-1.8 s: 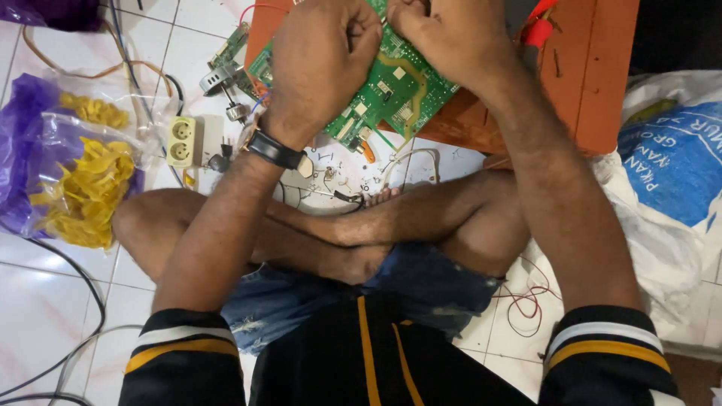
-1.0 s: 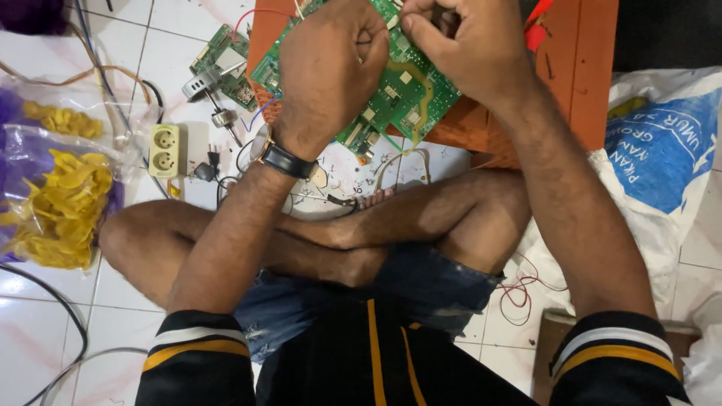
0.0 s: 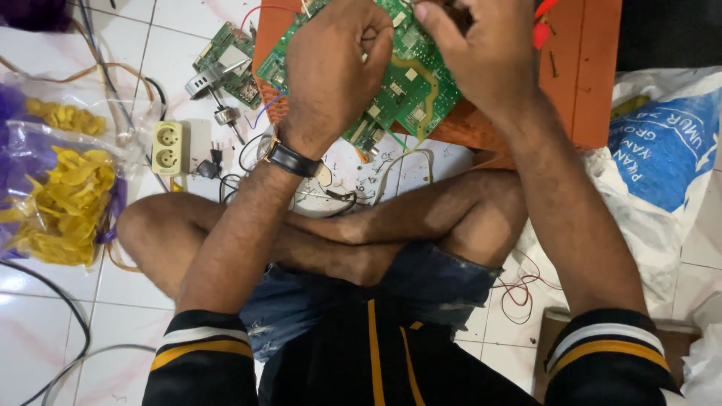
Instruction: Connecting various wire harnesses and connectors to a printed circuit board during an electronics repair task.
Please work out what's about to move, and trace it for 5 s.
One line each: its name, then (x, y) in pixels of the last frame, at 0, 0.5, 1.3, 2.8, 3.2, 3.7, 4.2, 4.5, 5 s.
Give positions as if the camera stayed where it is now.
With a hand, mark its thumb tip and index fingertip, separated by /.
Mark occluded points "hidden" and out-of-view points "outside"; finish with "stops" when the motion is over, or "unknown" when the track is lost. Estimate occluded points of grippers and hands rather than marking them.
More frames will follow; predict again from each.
left hand: (379, 34)/(377, 34) (387, 36)/(381, 34) (379, 26)/(365, 41) (386, 28)/(382, 33) stops
right hand: (418, 9)/(421, 12) (397, 34)/(402, 24) (386, 39)/(402, 25) (406, 25)/(411, 27) (412, 25)/(409, 35) (392, 31)/(406, 33) (404, 25)/(405, 30) (398, 35)/(408, 24) (398, 26)/(408, 27)

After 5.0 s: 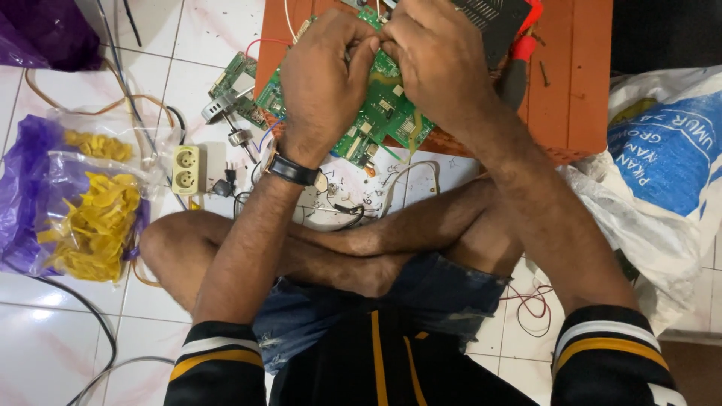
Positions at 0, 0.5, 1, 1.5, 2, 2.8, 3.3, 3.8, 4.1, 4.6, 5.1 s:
thin black wire: (381, 37) (361, 40) (341, 43) stops
left hand: (372, 41)/(366, 42) (372, 48)/(371, 34) (359, 297)/(349, 300) (356, 350)/(364, 337) (363, 315)/(367, 314) (359, 319)/(362, 311) (360, 317)/(359, 312) (357, 313)/(360, 306) (360, 304)/(366, 292) (383, 304)/(386, 304) (400, 299)/(406, 291)
right hand: (379, 39)/(388, 39) (425, 88)/(412, 88) (398, 328)/(395, 320) (400, 332)/(397, 325) (391, 316)/(392, 315) (389, 320)/(387, 314) (396, 309)/(385, 293) (387, 315)/(391, 319) (371, 341)/(373, 346) (410, 299)/(402, 287) (405, 275)/(401, 264)

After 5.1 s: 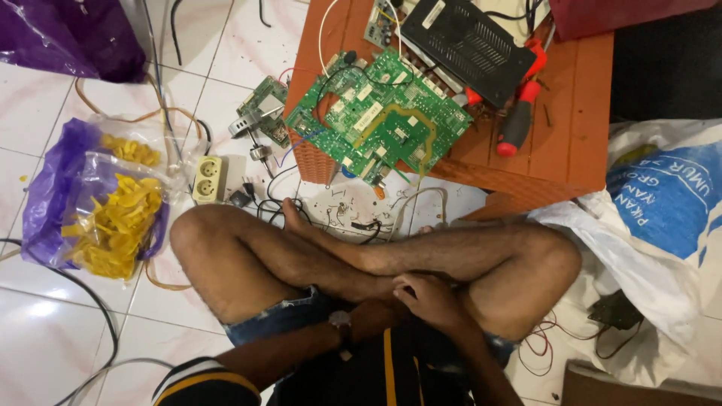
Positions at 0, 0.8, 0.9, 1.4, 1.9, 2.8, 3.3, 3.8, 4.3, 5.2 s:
thin blue wire: (290, 148) (290, 148) (290, 148) (290, 148) (290, 148) (290, 148) (290, 148) (290, 148) (290, 148) (266, 137)
thin red wire: (288, 70) (288, 70) (288, 70) (288, 70) (288, 70) (288, 70) (288, 70) hidden hidden (284, 91)
left hand: (394, 318)/(401, 311) (385, 325)/(379, 325) (385, 324)/(379, 325) (391, 324)/(393, 320) (388, 327)/(386, 326) (388, 326)/(384, 327) (389, 324)/(383, 327) (389, 328)/(391, 327) (354, 249)/(355, 245) (267, 103)/(268, 84)
right hand: (399, 294)/(396, 283) (396, 285)/(395, 282) (396, 284)/(395, 281) (391, 284)/(393, 285) stops

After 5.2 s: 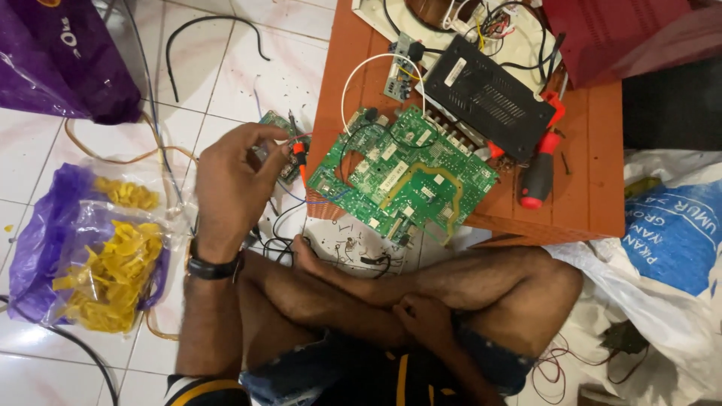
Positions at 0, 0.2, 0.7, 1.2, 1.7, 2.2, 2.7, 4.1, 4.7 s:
thin blue wire: (288, 192) (293, 195) (344, 137) (417, 206) (442, 240) (430, 237) (400, 245) (374, 243) (337, 208)
thin red wire: (296, 138) (295, 142) (277, 129) (379, 200) (398, 172) (399, 179) (321, 193) stops
left hand: (283, 154)/(284, 136) (281, 159)/(279, 135) (336, 174)/(350, 156) (408, 225)/(426, 225) (436, 259)/(447, 249) (423, 254)/(438, 245) (402, 241)/(404, 200) (450, 274)/(444, 278) (422, 240)/(419, 238)
right hand: (398, 309)/(406, 312) (397, 309)/(404, 312) (399, 311)/(403, 310) (397, 313)/(393, 314) (490, 255)/(478, 219) (454, 247)/(455, 234) (471, 256)/(469, 248) (454, 266)/(452, 270) (444, 234)/(456, 213)

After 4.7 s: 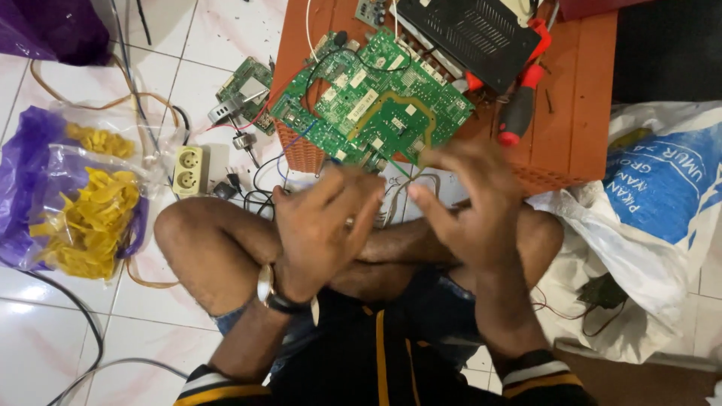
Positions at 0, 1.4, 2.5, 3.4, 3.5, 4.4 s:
thin blue wire: (288, 152) (264, 163) (288, 185) (296, 188) (296, 188) (265, 160)
left hand: (383, 189)/(381, 186) (366, 168)/(368, 164) (392, 213)/(400, 210) (395, 218)/(401, 217) (395, 218)/(401, 217) (365, 157)/(369, 155)
right hand: (410, 184)/(423, 160) (426, 156)/(398, 142) (405, 205)/(404, 210) (403, 219)/(402, 215) (405, 216)/(404, 217) (424, 162)/(418, 181)

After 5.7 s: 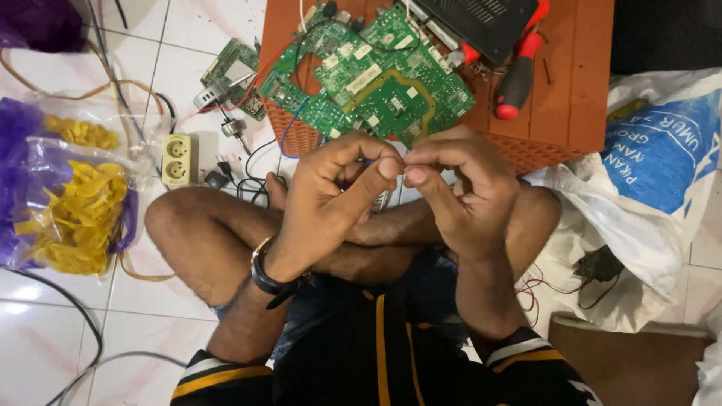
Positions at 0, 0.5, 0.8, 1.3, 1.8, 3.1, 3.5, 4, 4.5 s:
thin blue wire: (283, 147) (288, 162) (298, 162) (299, 157) (301, 171) (254, 141) (255, 147) (273, 135) (272, 137)
left hand: (391, 173)/(393, 168) (397, 173)/(395, 160) (403, 192)/(404, 160) (407, 191)/(409, 187) (399, 192)/(403, 176) (350, 139)/(360, 133) (359, 135)/(363, 127) (381, 133)/(382, 102) (383, 124)/(386, 129)
right hand: (406, 173)/(413, 159) (412, 163)/(411, 163) (412, 173)/(418, 172) (411, 185)/(421, 180) (414, 180)/(411, 186) (427, 152)/(419, 170) (446, 152)/(431, 157) (454, 150)/(439, 147) (444, 151)/(428, 157)

